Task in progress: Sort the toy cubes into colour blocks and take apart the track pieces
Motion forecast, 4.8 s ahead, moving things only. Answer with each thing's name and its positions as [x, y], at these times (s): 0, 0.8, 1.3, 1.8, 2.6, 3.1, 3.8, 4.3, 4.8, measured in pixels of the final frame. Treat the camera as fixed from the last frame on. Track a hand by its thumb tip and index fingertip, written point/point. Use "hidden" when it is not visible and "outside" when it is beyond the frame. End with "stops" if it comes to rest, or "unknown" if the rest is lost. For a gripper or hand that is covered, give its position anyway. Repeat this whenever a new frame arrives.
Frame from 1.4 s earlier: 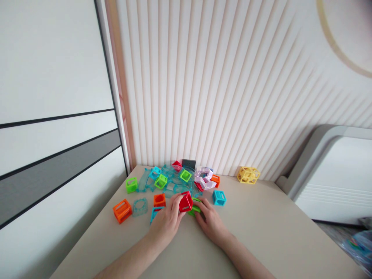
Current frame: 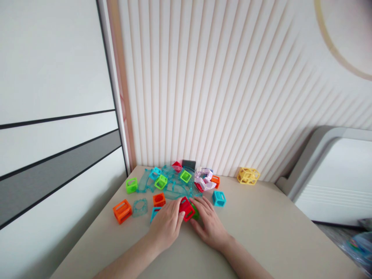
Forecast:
left hand: [182, 211]/[183, 199] [183, 217]/[189, 202] [181, 214]/[186, 198] [181, 216]/[187, 198] [183, 217]/[189, 200] [184, 218]/[190, 200] [187, 221]/[190, 201] [188, 222]/[192, 212] [187, 222]/[193, 214]
right hand: [193, 219]/[189, 201] [194, 220]/[187, 199] [201, 201]/[195, 195] [202, 193]/[197, 185] [198, 189]/[193, 185] [199, 192]/[195, 183] [199, 193]/[202, 179] [201, 190]/[205, 181] [206, 189]/[206, 182]

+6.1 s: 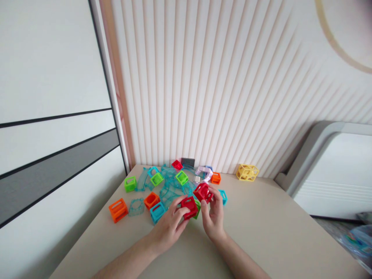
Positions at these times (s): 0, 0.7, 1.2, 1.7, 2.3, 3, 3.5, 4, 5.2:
red toy cube: [189, 208] [192, 219] [191, 223] [184, 210] [177, 210] [179, 211] [184, 220] [184, 218] [176, 208]
red toy cube: [203, 194] [201, 199] [203, 197] [198, 199] [188, 206] [191, 211] [196, 222] [195, 220] [188, 203]
red toy cube: [177, 165] [177, 165] [177, 165] [177, 165] [177, 165] [177, 165] [174, 165] [176, 163] [209, 198]
left hand: [183, 218]/[189, 212] [187, 229]/[190, 222] [185, 231]/[189, 228] [179, 218]/[184, 210] [182, 214]/[181, 197] [182, 218]/[183, 202] [187, 228]/[192, 214] [186, 226]/[192, 211] [182, 209]/[181, 196]
right hand: [204, 201]/[207, 189] [206, 194]/[200, 192] [208, 194]/[202, 191] [198, 208]/[198, 201] [192, 218]/[191, 210] [189, 157]/[183, 158] [174, 168]/[174, 164] [176, 167]/[175, 163] [212, 205]/[210, 200]

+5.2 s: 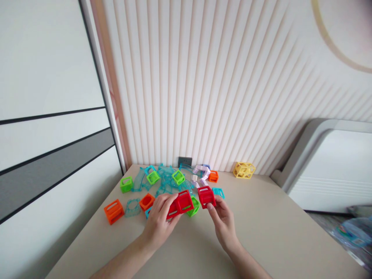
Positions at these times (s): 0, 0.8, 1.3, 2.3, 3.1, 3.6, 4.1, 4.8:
red toy cube: [173, 208] [175, 210] [176, 210] [180, 211] [183, 201] [177, 211] stops
red toy cube: [185, 202] [188, 205] [188, 206] [191, 209] [198, 202] [192, 208] stops
red toy cube: [206, 197] [202, 201] [201, 201] [204, 205] [213, 202] [207, 205] stops
left hand: [179, 208]/[178, 195] [183, 212]/[182, 197] [180, 211]/[183, 200] [178, 214]/[187, 207] [180, 211]/[172, 190] [184, 219]/[179, 195] [183, 222]/[185, 203] [183, 226]/[185, 206]
right hand: [209, 204]/[207, 199] [204, 206]/[202, 202] [204, 206]/[201, 204] [204, 207]/[200, 211] [211, 206]/[207, 211] [200, 215]/[201, 206] [201, 216]/[201, 211] [202, 216]/[201, 210]

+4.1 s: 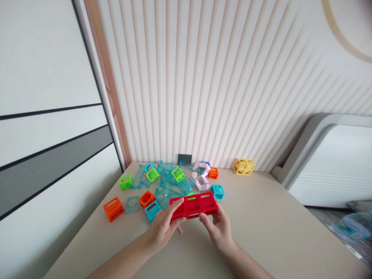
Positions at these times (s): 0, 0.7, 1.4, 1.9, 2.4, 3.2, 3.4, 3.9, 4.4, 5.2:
red toy cube: [177, 208] [178, 209] [172, 207] [173, 205] [174, 200] [172, 202] [172, 204] [171, 201] [173, 201] [175, 204]
red toy cube: [192, 206] [192, 206] [188, 205] [188, 204] [188, 200] [186, 201] [187, 202] [186, 200] [188, 200] [189, 201]
red toy cube: [208, 203] [208, 203] [204, 205] [204, 204] [202, 201] [201, 201] [201, 202] [200, 199] stops
left hand: [182, 219]/[184, 200] [182, 222]/[184, 203] [181, 215]/[174, 190] [181, 215]/[172, 189] [181, 207]/[169, 187] [180, 208]/[173, 190] [180, 211]/[172, 191] [181, 206]/[172, 188] [180, 207]/[172, 188] [183, 212]/[179, 195]
right hand: [200, 213]/[201, 208] [201, 213]/[201, 207] [197, 216]/[195, 210] [197, 213]/[196, 213] [197, 208]/[194, 199] [197, 211]/[192, 202] [198, 209]/[193, 202] [196, 207]/[195, 201] [197, 208]/[195, 200] [203, 202]/[198, 203]

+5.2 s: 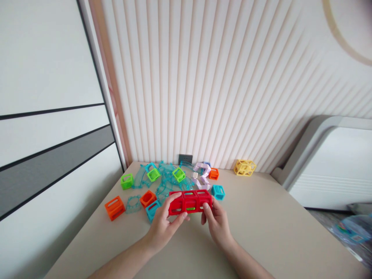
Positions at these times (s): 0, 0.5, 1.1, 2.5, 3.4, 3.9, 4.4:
red toy cube: [176, 204] [175, 205] [175, 205] [176, 206] [177, 207] [176, 209] [168, 200]
red toy cube: [190, 201] [190, 204] [190, 204] [191, 205] [191, 205] [191, 206] [183, 196]
red toy cube: [204, 200] [204, 202] [205, 202] [206, 204] [206, 203] [206, 203] [197, 193]
left hand: [184, 212]/[181, 195] [181, 214]/[181, 205] [182, 214]/[181, 208] [183, 213]/[178, 209] [183, 219]/[182, 208] [182, 219]/[181, 211] [177, 203]/[169, 193]
right hand: [204, 202]/[199, 203] [203, 203]/[199, 210] [201, 209]/[198, 208] [199, 207]/[198, 205] [206, 206]/[198, 208] [206, 207]/[198, 207] [212, 198]/[209, 190]

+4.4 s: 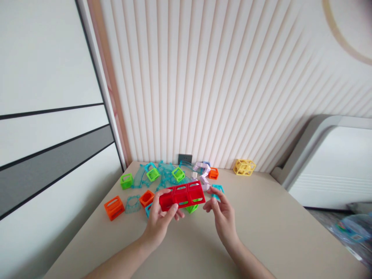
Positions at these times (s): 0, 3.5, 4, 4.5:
red toy cube: [167, 199] [264, 175] [261, 171] [261, 171]
red toy cube: [182, 196] [269, 169] [264, 166] [264, 166]
red toy cube: [196, 192] [273, 163] [267, 160] [268, 159]
right hand: [211, 198]/[208, 190] [265, 175]/[268, 170] [257, 171]/[260, 172] [261, 175]/[273, 175]

